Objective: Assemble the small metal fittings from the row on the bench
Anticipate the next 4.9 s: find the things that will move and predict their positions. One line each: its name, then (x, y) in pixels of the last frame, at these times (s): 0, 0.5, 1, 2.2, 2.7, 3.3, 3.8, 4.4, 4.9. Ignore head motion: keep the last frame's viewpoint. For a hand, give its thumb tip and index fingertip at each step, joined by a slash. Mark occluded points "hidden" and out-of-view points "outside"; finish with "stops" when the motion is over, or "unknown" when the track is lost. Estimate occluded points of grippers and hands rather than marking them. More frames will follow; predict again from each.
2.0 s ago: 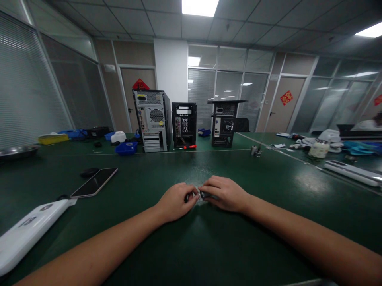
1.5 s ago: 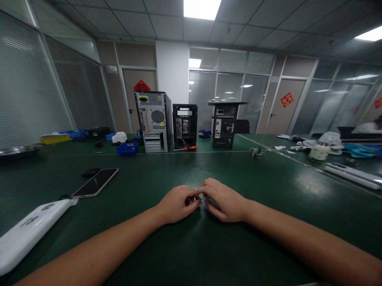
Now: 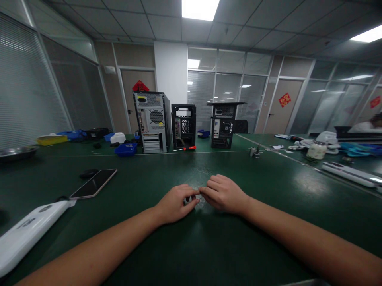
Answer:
small metal fitting: (204, 199) (219, 176) (263, 170) (272, 171) (272, 171) (272, 172) (274, 172) (275, 173) (271, 170)
left hand: (199, 202)/(200, 202) (197, 204)/(204, 198) (195, 206)/(201, 203) (200, 207)/(204, 207) stops
right hand: (204, 197)/(201, 192) (216, 178)/(215, 177) (261, 165)/(260, 169) (281, 159)/(280, 158) (272, 165)/(273, 166) (271, 165)/(271, 166) (271, 167)/(271, 169) (271, 168)/(274, 171) (270, 176)/(266, 169)

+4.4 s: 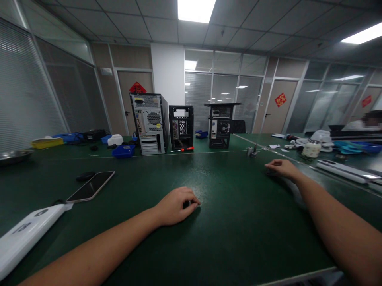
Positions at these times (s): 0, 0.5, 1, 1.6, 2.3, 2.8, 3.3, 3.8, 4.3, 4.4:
small metal fitting: (269, 171) (265, 168) (235, 164) (197, 196) (200, 188) (200, 199) (214, 173) (266, 168) (264, 172) (264, 172)
left hand: (197, 206)/(202, 207) (196, 205)/(200, 206) (195, 203)/(200, 203) (194, 197)/(191, 199) (194, 198)/(192, 200) (196, 200)/(195, 204) (196, 198)/(199, 196) (194, 202)/(197, 203) (195, 202)/(196, 205) (196, 202)/(196, 206)
right hand: (265, 166)/(268, 169) (264, 173)/(261, 167) (233, 170)/(231, 162) (201, 201)/(193, 192) (204, 192)/(195, 184) (197, 202)/(197, 197) (213, 176)/(211, 174) (263, 165)/(263, 167) (267, 161)/(267, 162) (267, 162)/(267, 163)

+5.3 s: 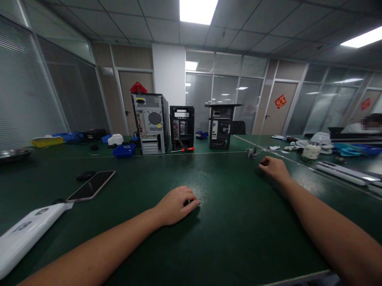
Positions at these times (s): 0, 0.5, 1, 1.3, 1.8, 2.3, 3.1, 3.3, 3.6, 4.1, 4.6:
small metal fitting: (263, 171) (264, 172) (263, 171) (264, 172) (264, 171) (265, 172) (264, 170) (263, 168) (256, 166) (210, 180) (200, 193)
left hand: (199, 203)/(197, 208) (199, 202)/(196, 207) (199, 203)/(195, 208) (200, 203)/(197, 208) (200, 203)/(198, 208) (200, 203)/(197, 208) (201, 204)/(197, 209) (200, 204)/(197, 209) (199, 203)/(196, 208) (198, 199)/(198, 201) (197, 196)/(193, 198)
right hand: (261, 165)/(261, 165) (264, 165)/(266, 164) (262, 165)/(263, 164) (262, 165)/(263, 165) (263, 166)/(264, 165) (264, 166)/(266, 167) (261, 168)/(262, 168) (261, 172)/(261, 167) (253, 171)/(252, 165) (210, 185)/(203, 174) (204, 196)/(194, 185)

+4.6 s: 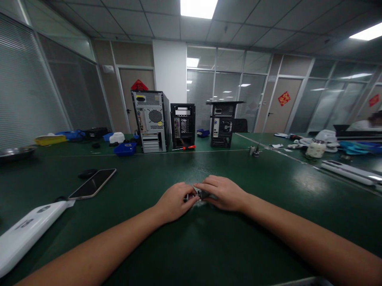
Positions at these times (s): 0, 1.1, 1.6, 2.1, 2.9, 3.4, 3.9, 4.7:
small metal fitting: (201, 195) (202, 201) (245, 163) (263, 167) (270, 169) (270, 169) (270, 170) (268, 167)
left hand: (197, 198)/(193, 200) (201, 201)/(195, 209) (196, 201)/(191, 209) (197, 203)/(191, 211) (199, 203)/(196, 209) stops
right hand: (205, 199)/(195, 186) (200, 206)/(199, 202) (242, 164)/(242, 163) (263, 162)/(261, 165) (274, 163)/(274, 162) (273, 164)/(272, 164) (271, 165)/(271, 166) (268, 173)/(266, 165)

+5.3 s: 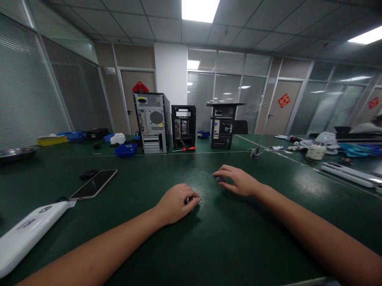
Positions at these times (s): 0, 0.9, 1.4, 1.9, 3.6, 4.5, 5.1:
small metal fitting: (220, 180) (217, 174) (207, 192) (213, 196) (276, 170) (276, 169) (275, 158)
left hand: (199, 200)/(199, 202) (196, 196)/(195, 198) (197, 197)/(198, 198) (205, 197)/(200, 202) (185, 172)/(178, 177) (184, 171)/(178, 176) (181, 163)/(176, 169)
right hand: (222, 184)/(213, 176) (218, 182)/(214, 174) (207, 198)/(201, 190) (211, 198)/(211, 195) (281, 159)/(281, 156) (276, 164)/(275, 164) (273, 157)/(273, 158)

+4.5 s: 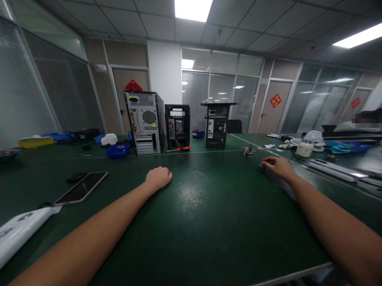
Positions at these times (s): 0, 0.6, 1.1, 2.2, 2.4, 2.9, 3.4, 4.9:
small metal fitting: (263, 168) (262, 158) (249, 150) (206, 162) (202, 171) (197, 181) (197, 188) (248, 171)
left hand: (172, 173)/(166, 178) (168, 164)/(163, 171) (156, 154)/(152, 161) (192, 162)/(188, 166) (198, 168)/(195, 172) (191, 181)/(189, 183) (193, 187)/(191, 186) (193, 198)/(188, 203)
right hand: (263, 163)/(262, 163) (260, 156)/(260, 157) (246, 146)/(246, 150) (205, 166)/(204, 165) (199, 174)/(197, 167) (194, 187)/(192, 179) (197, 190)/(193, 184) (247, 167)/(245, 169)

